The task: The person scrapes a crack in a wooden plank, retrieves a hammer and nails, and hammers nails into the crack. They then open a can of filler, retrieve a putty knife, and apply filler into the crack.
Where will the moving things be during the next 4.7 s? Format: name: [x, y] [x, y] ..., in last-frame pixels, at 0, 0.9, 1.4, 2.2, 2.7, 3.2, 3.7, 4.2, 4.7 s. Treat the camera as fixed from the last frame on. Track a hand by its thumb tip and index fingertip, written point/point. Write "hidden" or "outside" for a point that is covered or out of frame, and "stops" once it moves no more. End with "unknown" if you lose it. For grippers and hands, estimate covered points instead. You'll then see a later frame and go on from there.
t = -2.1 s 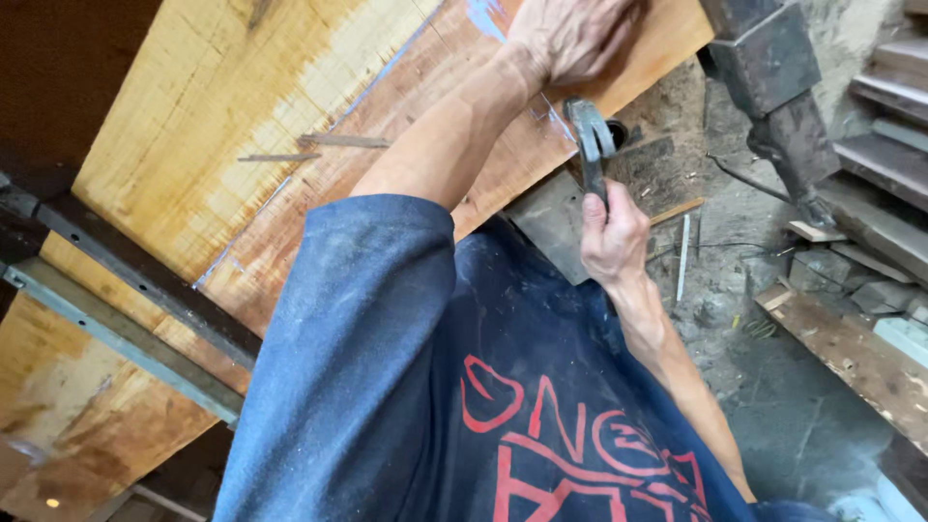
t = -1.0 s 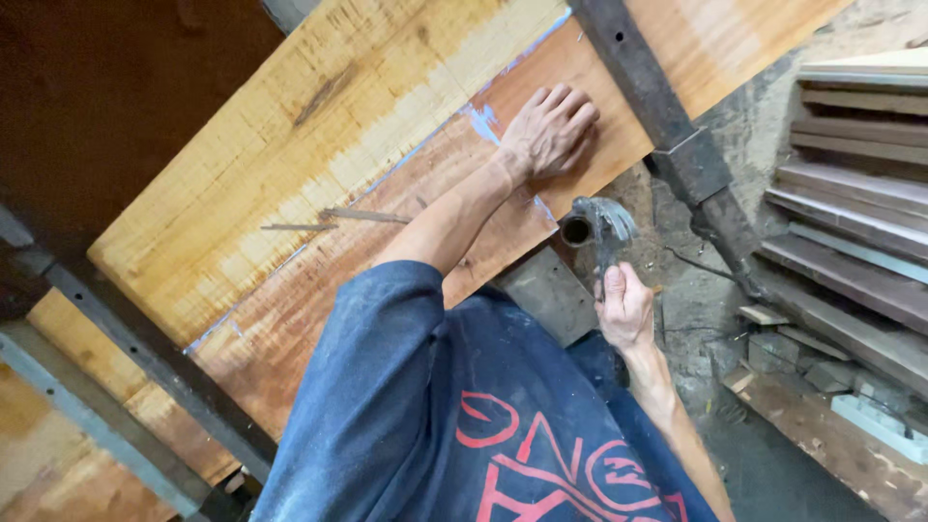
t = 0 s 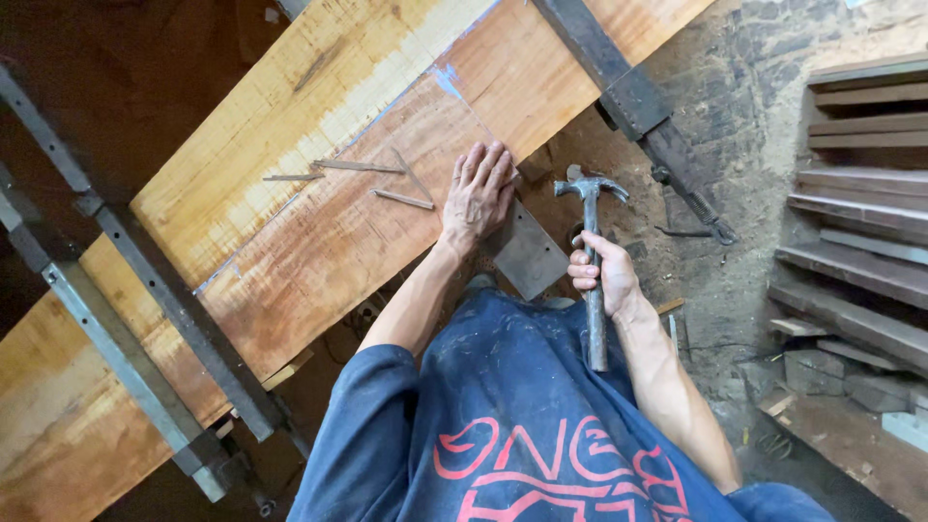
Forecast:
metal claw hammer: [592, 249] [565, 234] [551, 234] [498, 219] [491, 251] [488, 248] [488, 247] [493, 243] [462, 224]
left hand: [511, 188]/[506, 153] [484, 157]/[480, 125] [484, 156]/[479, 118] [404, 146]/[402, 130] [476, 173]/[474, 152] [476, 175]/[473, 156] [474, 174]/[472, 156] [473, 176]/[472, 154] [385, 197]/[377, 186]
right hand: [590, 234]/[581, 244] [578, 209]/[557, 220] [561, 209]/[540, 219] [492, 239]/[502, 213] [516, 165]/[517, 165] [515, 166]/[513, 163] [516, 167]/[517, 161] [476, 248]/[490, 223] [455, 242]/[455, 219]

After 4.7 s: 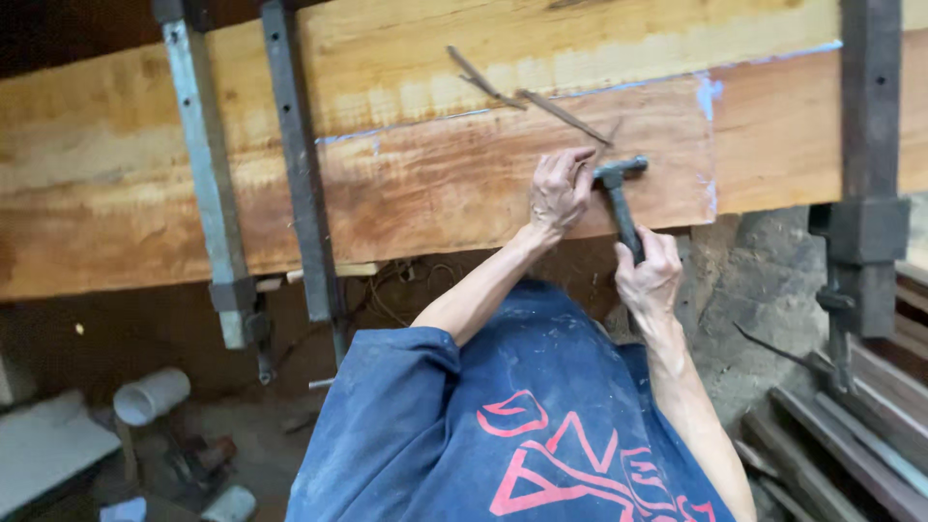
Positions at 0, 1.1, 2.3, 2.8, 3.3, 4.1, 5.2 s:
metal claw hammer: [628, 232] hidden [608, 212] stops
open blue tin can: hidden [630, 280] [630, 280] [630, 280] [627, 336] [708, 323] [571, 162]
left hand: [587, 166]/[590, 152] [478, 497]/[478, 497] [616, 363]/[613, 332] [576, 332]/[575, 315] [599, 357]/[590, 340] [699, 381]/[662, 301] [561, 182]/[547, 131]
right hand: [622, 247]/[639, 227] [498, 400]/[489, 389] [614, 355]/[625, 345] [616, 298]/[632, 284] [623, 359]/[631, 354] [771, 425]/[802, 407] [547, 179]/[553, 165]

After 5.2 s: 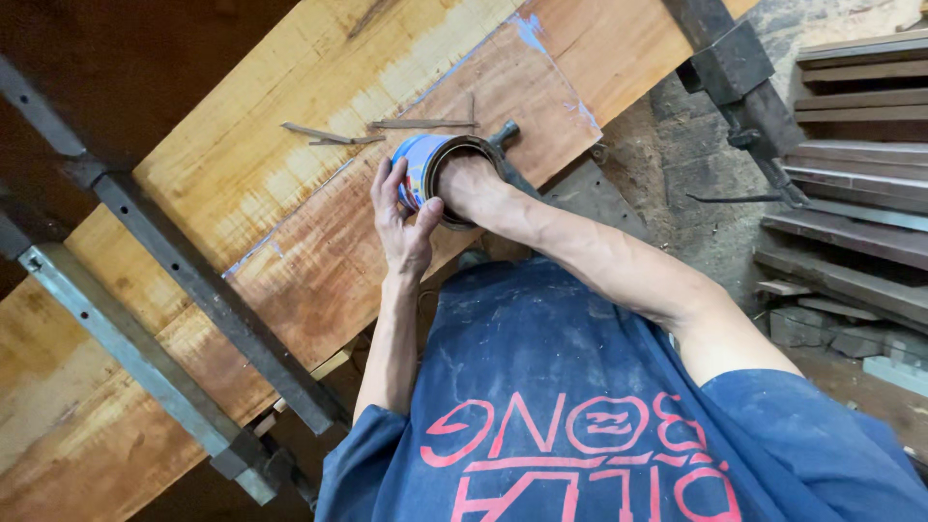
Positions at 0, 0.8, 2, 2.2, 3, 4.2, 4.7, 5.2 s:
metal claw hammer: [519, 181] [519, 181] [519, 181] [519, 181] [519, 181] [652, 166] [635, 131] [636, 124]
open blue tin can: [444, 177] [431, 177] [404, 176] stops
small thin nail: hidden hidden [486, 176] [517, 174] [510, 164] hidden hidden hidden
left hand: [443, 204]/[404, 164] [420, 191]/[388, 160] [478, 191]/[461, 167] [518, 178]/[507, 153] [498, 170]/[498, 163] [571, 78]/[581, 46] [582, 83]/[583, 48] [585, 79]/[584, 46]
right hand: [442, 193]/[441, 177] [468, 171]/[451, 165] [496, 175]/[493, 171] [533, 178]/[528, 178] [521, 175]/[521, 162] [656, 143]/[647, 130] [634, 111]/[650, 76] [631, 103]/[649, 69]

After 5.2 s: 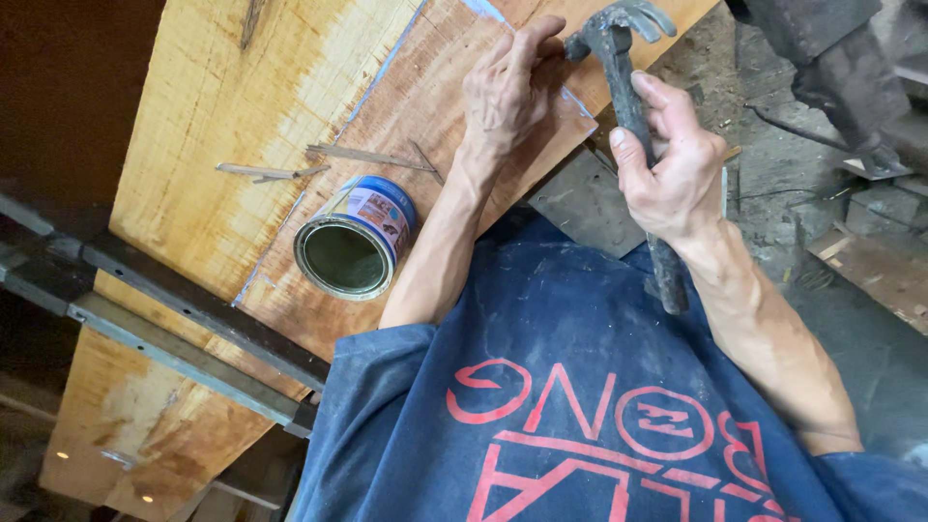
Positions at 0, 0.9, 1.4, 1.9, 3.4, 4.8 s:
metal claw hammer: [638, 138] [670, 133] [653, 137] [667, 131] [686, 125] [668, 128]
left hand: [568, 63]/[557, 25] [554, 72]/[535, 8] [566, 65]/[553, 15] [543, 68]/[528, 0] [542, 68]/outside [567, 64]/outside
right hand: [623, 130]/[651, 77] [652, 117]/[681, 67] [633, 127]/[656, 76] [650, 118]/[678, 66] [668, 102]/[694, 51] [651, 101]/[668, 49]

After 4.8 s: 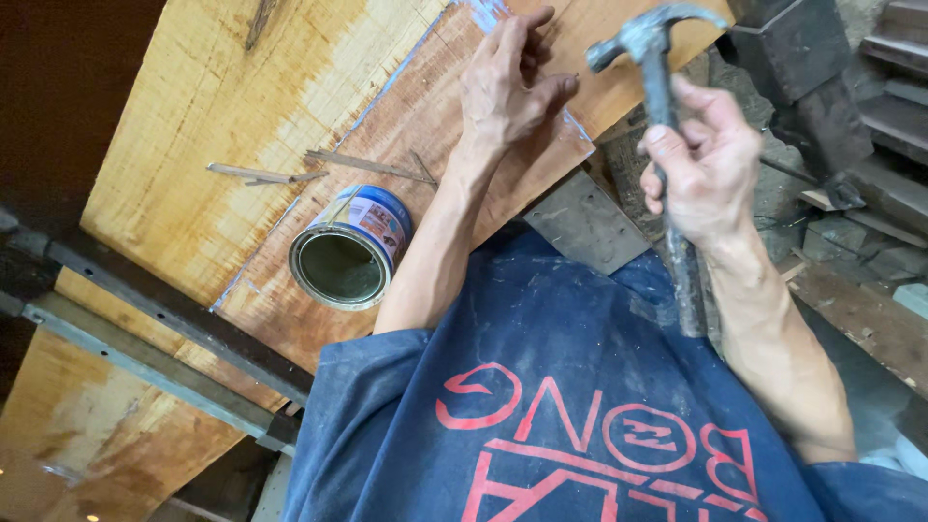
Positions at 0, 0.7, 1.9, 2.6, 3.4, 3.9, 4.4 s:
metal claw hammer: [667, 149] [650, 155] [666, 158] [672, 152] [703, 131] [711, 121] [650, 159]
left hand: [572, 82]/[546, 15] [572, 80]/[554, 15] [542, 99]/[539, 66] [553, 102]/[551, 81] stops
right hand: [656, 123]/[673, 76] [646, 131]/[657, 89] [658, 135]/[679, 91] [661, 127]/[681, 81] [690, 109]/[709, 64] [689, 112]/[712, 65] [650, 134]/[661, 93]

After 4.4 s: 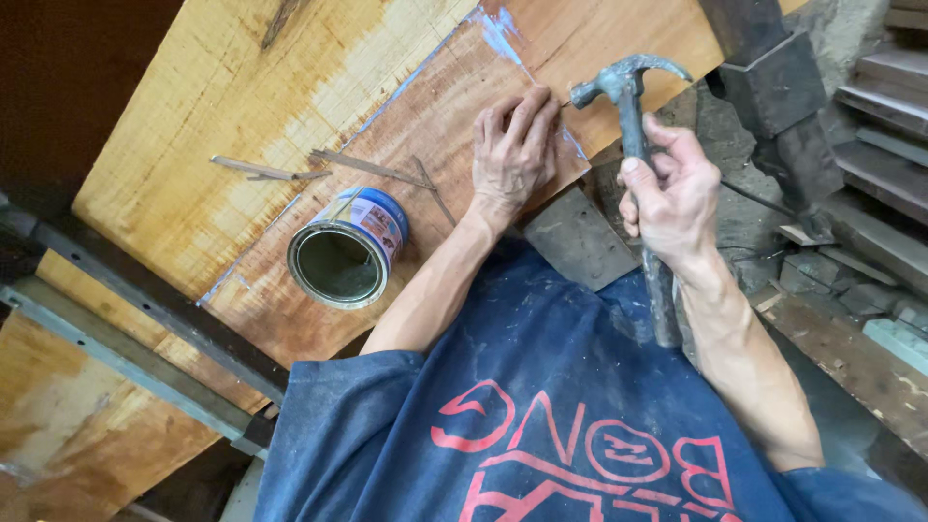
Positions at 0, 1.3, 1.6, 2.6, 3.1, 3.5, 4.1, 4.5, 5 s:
metal claw hammer: [641, 181] [652, 184] [642, 179] [676, 163] [724, 140] [717, 145] [653, 182] [597, 203] [645, 200]
left hand: [552, 125]/[551, 99] [548, 127]/[547, 84] [548, 126]/[549, 83] [546, 127]/[548, 83] [543, 130]/[549, 84] [546, 126]/[549, 85] [537, 123]/[529, 83] stops
right hand: [642, 157]/[653, 121] [645, 151]/[661, 110] [637, 155]/[647, 115] [669, 142]/[692, 103] [717, 121]/[747, 81] [709, 125]/[738, 88] [646, 166]/[670, 124] [593, 217]/[598, 194] [636, 185]/[658, 145]

